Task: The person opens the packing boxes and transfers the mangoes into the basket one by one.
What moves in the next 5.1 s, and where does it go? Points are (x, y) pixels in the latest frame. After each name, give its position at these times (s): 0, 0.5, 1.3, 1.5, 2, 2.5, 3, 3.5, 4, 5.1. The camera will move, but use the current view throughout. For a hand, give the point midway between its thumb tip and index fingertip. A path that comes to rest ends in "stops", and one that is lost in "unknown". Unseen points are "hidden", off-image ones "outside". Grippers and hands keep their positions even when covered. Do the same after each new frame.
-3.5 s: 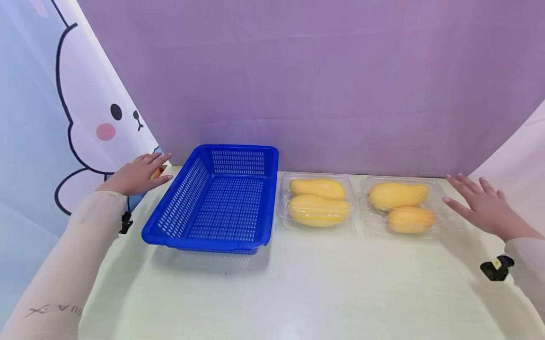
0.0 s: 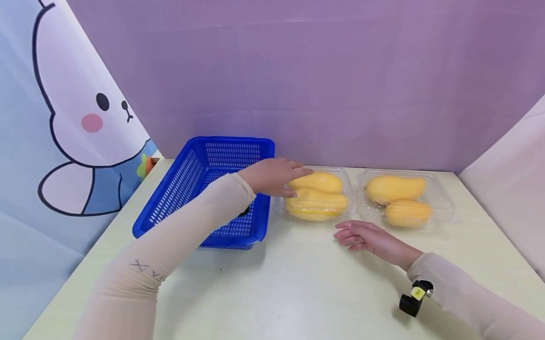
left hand: (304, 185) (315, 193) (326, 202) (328, 203) (330, 201) (331, 202) (329, 201) (324, 206) stops

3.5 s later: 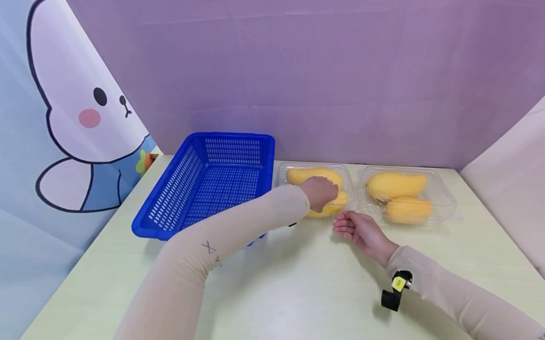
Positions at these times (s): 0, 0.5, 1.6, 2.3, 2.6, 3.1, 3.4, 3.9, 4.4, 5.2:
left hand: (325, 203) (326, 202) (326, 202) (328, 193) (328, 193) (325, 188) (323, 180) (324, 188) stops

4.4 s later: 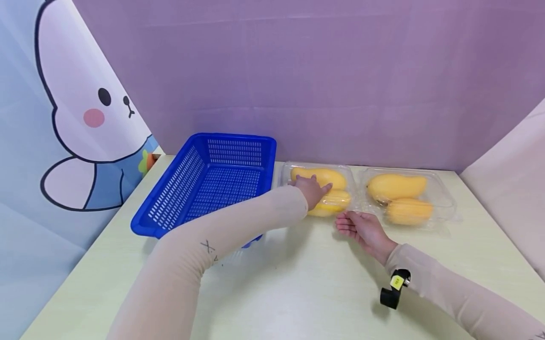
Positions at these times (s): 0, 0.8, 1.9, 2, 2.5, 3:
left hand: (324, 190) (324, 189) (315, 190) (313, 191) (317, 182) (318, 166)

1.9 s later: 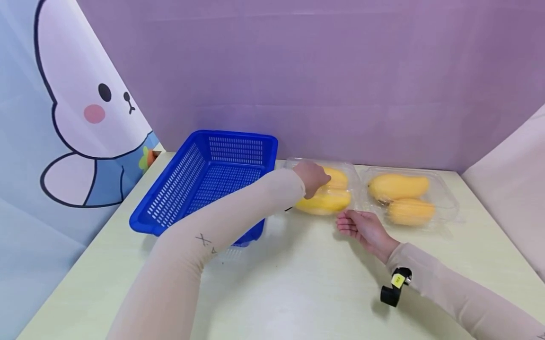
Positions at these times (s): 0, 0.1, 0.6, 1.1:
left hand: (316, 189) (315, 190) (319, 182) (320, 165)

